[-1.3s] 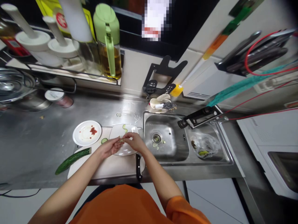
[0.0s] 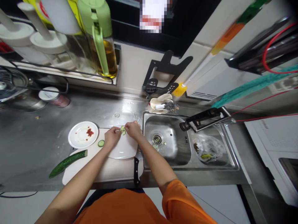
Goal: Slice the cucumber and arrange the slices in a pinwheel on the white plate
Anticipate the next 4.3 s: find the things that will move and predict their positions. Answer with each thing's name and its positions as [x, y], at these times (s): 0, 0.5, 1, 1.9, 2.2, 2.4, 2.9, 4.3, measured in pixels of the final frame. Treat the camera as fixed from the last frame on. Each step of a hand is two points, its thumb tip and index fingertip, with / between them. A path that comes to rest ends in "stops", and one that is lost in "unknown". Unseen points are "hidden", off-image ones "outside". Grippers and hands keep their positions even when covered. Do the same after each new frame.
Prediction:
thin cucumber slice: [101, 143] [101, 143] [101, 143] [101, 143] [101, 143] [101, 143] [101, 143] [129, 146]
left hand: [120, 131]/[120, 130] [120, 131]/[120, 130] [120, 131]/[120, 130] [116, 132]/[117, 131] [99, 142]/[99, 139] [100, 143]/[100, 140] [99, 143]/[99, 143] [128, 144]/[128, 143]
right hand: [126, 127]/[125, 129] [126, 127]/[125, 129] [125, 127]/[125, 128] [128, 129]/[127, 129] [131, 142]/[129, 142] [129, 147]/[127, 147] [127, 150]/[125, 149] [133, 144]/[131, 145]

